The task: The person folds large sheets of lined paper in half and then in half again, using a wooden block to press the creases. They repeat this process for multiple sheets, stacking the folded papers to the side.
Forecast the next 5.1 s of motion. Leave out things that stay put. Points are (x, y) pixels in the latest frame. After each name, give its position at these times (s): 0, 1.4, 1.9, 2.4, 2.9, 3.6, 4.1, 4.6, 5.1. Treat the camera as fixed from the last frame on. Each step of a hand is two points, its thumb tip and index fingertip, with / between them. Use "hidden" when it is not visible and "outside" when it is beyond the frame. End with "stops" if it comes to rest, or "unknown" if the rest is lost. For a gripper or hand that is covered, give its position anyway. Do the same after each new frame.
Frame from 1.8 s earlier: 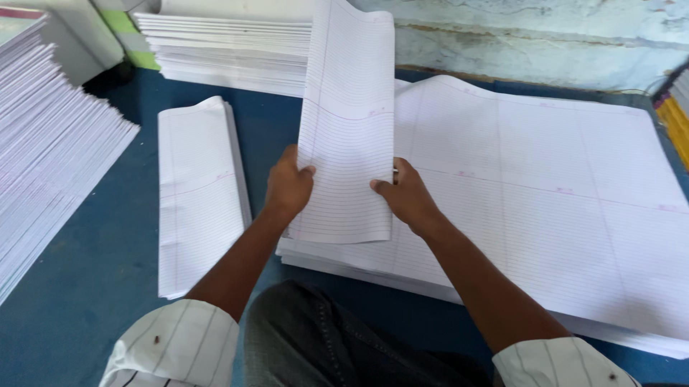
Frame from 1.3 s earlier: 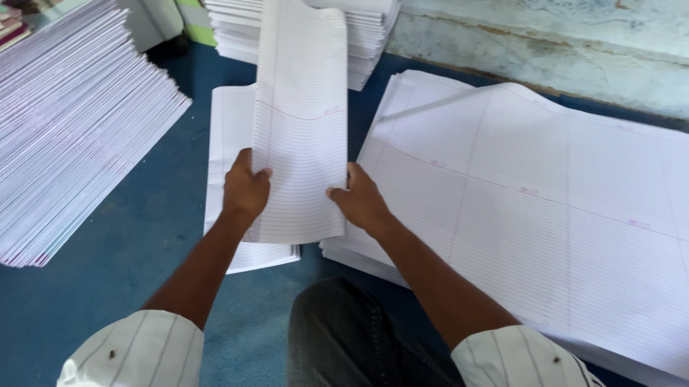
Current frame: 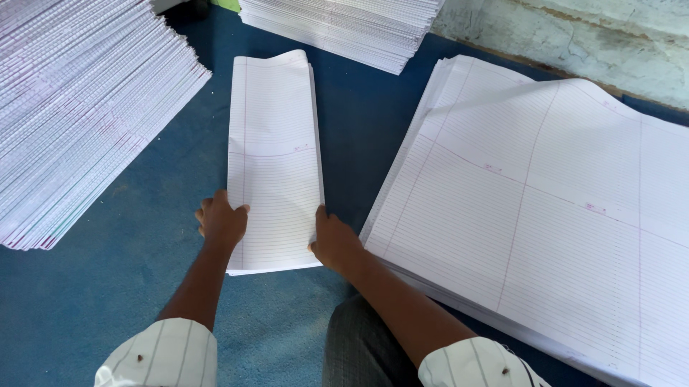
bunch of large lined sheets: (624, 224) (624, 224) (624, 224) (624, 224) (624, 224) (624, 224) (624, 224) (624, 224) (622, 241)
left hand: (245, 209)/(224, 195) (260, 205)/(225, 182) (361, 184)/(356, 154) (469, 230)/(477, 218) (524, 275)/(520, 250) (621, 336)/(620, 310) (667, 368)/(661, 339) outside outside
right hand: (309, 245)/(324, 205) (313, 230)/(321, 196) (394, 194)/(401, 170) (496, 242)/(505, 222) (546, 290)/(565, 259) (687, 366)/outside outside outside outside

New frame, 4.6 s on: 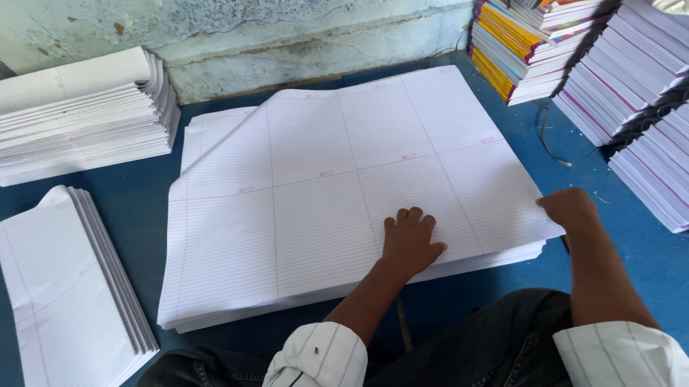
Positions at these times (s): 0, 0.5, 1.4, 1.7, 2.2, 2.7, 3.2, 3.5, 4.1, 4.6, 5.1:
bunch of large lined sheets: (356, 170) (360, 169) (361, 169) (365, 168) (367, 171) (373, 171) (370, 171) stops
left hand: (444, 250)/(429, 225) (445, 248)/(433, 225) (448, 241)/(434, 227) (472, 237)/(462, 225) (512, 197)/(508, 202) (483, 179)/(486, 189) (473, 167)/(482, 177) (460, 157)/(474, 166) (449, 137)/(458, 147) (501, 140)/(466, 144) (498, 144)/(486, 140)
right hand: (538, 202)/(554, 206) (545, 204)/(553, 203) (549, 198)/(557, 191) (563, 205)/(563, 221) (566, 224)/(573, 242) (554, 219)/(561, 233) (554, 244)/(558, 242) (565, 247)/(563, 248) (562, 251)/(562, 250) stops

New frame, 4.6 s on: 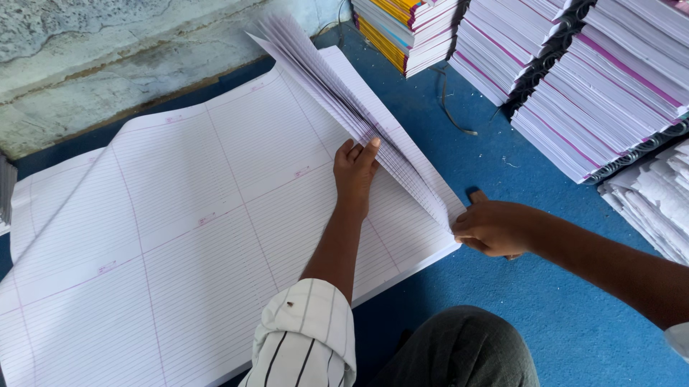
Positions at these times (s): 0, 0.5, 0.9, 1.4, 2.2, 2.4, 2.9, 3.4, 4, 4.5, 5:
left hand: (379, 140)/(352, 144) (377, 145)/(369, 139) (375, 148)/(362, 141) (376, 151)/(381, 144) (385, 148)/(382, 143) (384, 149)/(383, 145) (382, 152)/(383, 145) (376, 157)/(342, 131) (384, 149)/(386, 157) (386, 151)/(387, 150) (382, 152)/(385, 159)

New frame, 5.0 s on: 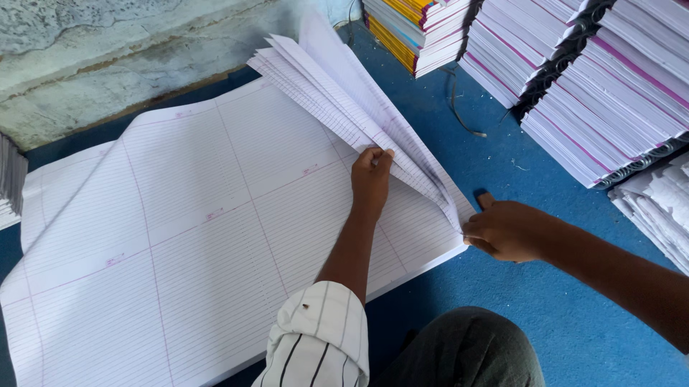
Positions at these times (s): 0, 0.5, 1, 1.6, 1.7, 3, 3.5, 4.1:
bunch of large lined sheets: (252, 200) (251, 198) (250, 198) (250, 199) (249, 198) (251, 194) (249, 188) (255, 185)
left hand: (392, 151)/(394, 158) (388, 148)/(391, 155) (387, 148)/(390, 152) (385, 142)/(347, 127) (388, 145)/(352, 128) (397, 186)/(399, 178) (344, 234)/(333, 223) (330, 270)/(314, 239)
right hand: (468, 247)/(470, 242) (435, 184)/(458, 190) (404, 143)/(409, 148) (416, 133)/(421, 147) (422, 140)/(426, 145) (442, 180)/(440, 151) (438, 184)/(442, 156) (440, 187)/(444, 158)

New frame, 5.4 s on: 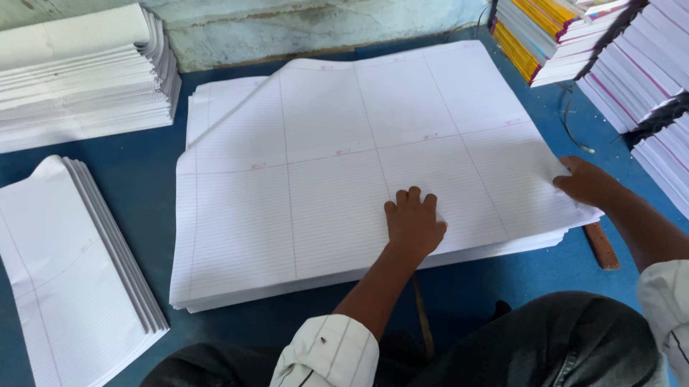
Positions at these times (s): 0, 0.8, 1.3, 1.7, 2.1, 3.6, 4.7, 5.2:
bunch of large lined sheets: (377, 148) (370, 150) (372, 148) (373, 147) (372, 150) (371, 150) (419, 143) (440, 136)
left hand: (439, 224)/(428, 201) (513, 234)/(511, 250) (368, 233)/(379, 232) (262, 248)/(271, 244) (181, 260)/(192, 256) (178, 231)/(178, 239) (225, 212)/(222, 222) (255, 206)/(252, 215)
right hand: (554, 183)/(560, 163) (571, 164)/(569, 157) (570, 172)/(570, 163) (563, 184)/(567, 175) (557, 180)/(561, 170) (550, 145)/(557, 157) unknown

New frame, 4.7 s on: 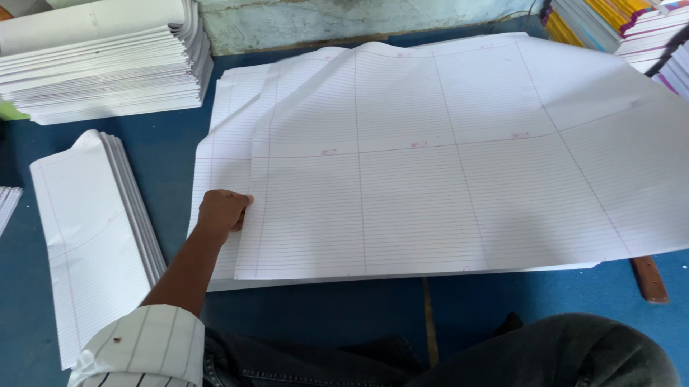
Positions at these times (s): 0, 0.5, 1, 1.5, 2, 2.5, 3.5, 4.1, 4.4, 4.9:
bunch of large lined sheets: (455, 144) (480, 140) (494, 139) (455, 146) (422, 150) (405, 151) (408, 148) (399, 150) stops
left hand: (251, 198)/(248, 207) (279, 195)/(276, 203) (299, 193)/(295, 202) (302, 193)/(295, 197) (301, 193)/(301, 189) (333, 179)/(315, 196) (314, 184)/(305, 192) (306, 186)/(296, 192) (303, 186)/(291, 178) (300, 187)/(295, 185)

